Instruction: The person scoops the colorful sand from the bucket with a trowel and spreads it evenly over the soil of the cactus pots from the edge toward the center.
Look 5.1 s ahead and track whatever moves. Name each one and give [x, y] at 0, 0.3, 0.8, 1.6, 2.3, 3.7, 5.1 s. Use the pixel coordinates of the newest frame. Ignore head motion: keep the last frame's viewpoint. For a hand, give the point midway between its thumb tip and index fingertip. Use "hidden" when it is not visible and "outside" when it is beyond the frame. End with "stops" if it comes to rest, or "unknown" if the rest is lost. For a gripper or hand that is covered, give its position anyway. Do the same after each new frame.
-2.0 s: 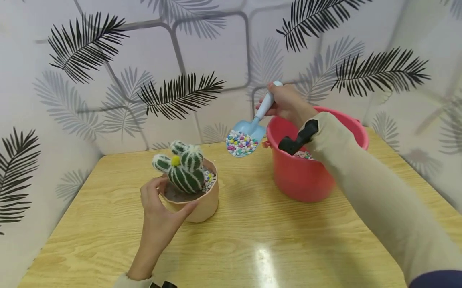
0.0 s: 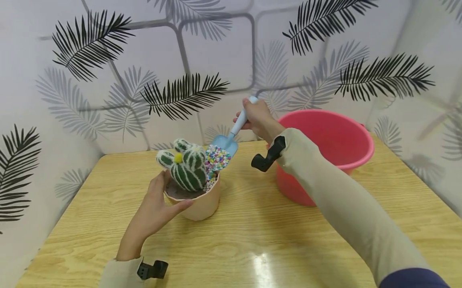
cactus in a peach pot: [192, 182] [192, 182] [192, 182] [193, 180] [196, 179] [197, 178] [200, 175]
right hand: [245, 104] [245, 104] [245, 105] [244, 105] [243, 104] [236, 95] [233, 98]

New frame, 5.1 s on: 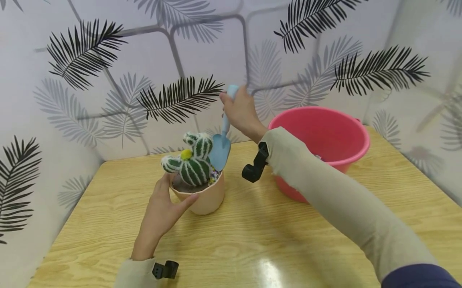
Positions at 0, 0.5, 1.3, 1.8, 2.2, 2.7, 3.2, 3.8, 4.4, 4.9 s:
light blue plastic trowel: [224, 134] [226, 135] [244, 123] [265, 114] [278, 104] [303, 100] [315, 112] [309, 125] [305, 130] [304, 132]
left hand: [193, 181] [194, 182] [186, 181] [193, 189] [206, 192] [228, 184] [245, 171] [264, 156] [272, 149] [277, 146]
right hand: [227, 99] [229, 99] [252, 87] [277, 77] [293, 67] [319, 61] [319, 72] [309, 91] [301, 99] [298, 105]

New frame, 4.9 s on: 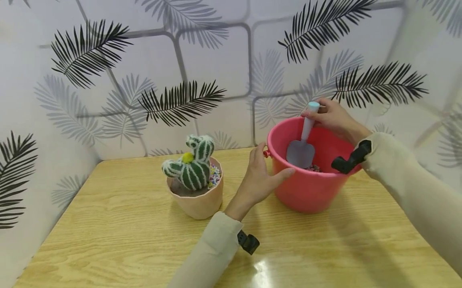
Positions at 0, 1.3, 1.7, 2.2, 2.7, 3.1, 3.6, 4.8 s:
light blue plastic trowel: [304, 141] [307, 156] [308, 152] [310, 148] [312, 139] [312, 137] [313, 132] [280, 130]
left hand: [277, 153] [283, 152] [283, 152] [282, 152] [282, 152] [278, 153] [270, 156] [239, 166]
right hand: [300, 114] [297, 127] [301, 122] [304, 117] [315, 109] [316, 108] [319, 101] [287, 98]

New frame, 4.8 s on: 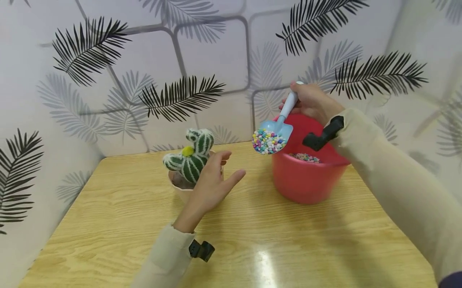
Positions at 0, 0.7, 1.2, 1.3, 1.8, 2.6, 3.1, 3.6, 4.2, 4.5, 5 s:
light blue plastic trowel: [279, 123] [261, 128] [251, 130] [250, 130] [244, 134] [240, 135] stops
left hand: [239, 160] [207, 173] [176, 174] [172, 172] [180, 170] [193, 172] [196, 173] [198, 170] [198, 173] stops
right hand: [285, 91] [268, 96] [259, 99] [258, 99] [252, 102] [250, 105] stops

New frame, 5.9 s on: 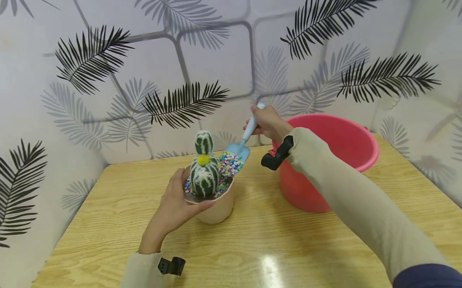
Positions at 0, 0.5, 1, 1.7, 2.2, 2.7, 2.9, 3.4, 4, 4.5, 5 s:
light blue plastic trowel: [241, 145] [241, 143] [241, 142] [237, 141] [231, 141] [231, 141] [231, 141] [231, 140] [229, 136] [226, 135] [226, 143]
right hand: [253, 111] [253, 110] [253, 107] [246, 107] [240, 106] [240, 105] [239, 106] [236, 107] [237, 101] [233, 99] [226, 108]

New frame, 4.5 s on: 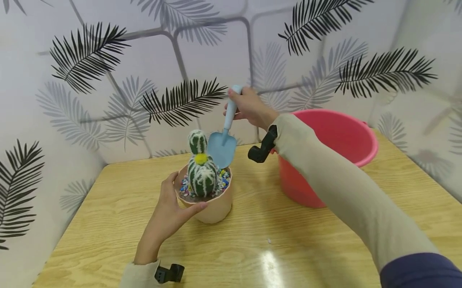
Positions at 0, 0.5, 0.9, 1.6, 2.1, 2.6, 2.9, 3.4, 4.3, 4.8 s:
light blue plastic trowel: [225, 133] [225, 141] [225, 140] [232, 138] [245, 128] [265, 115] [280, 108] [309, 109] [310, 130] [313, 136]
right hand: [231, 97] [224, 105] [224, 106] [233, 102] [248, 91] [270, 79] [285, 71] [312, 70] [311, 95] [309, 103]

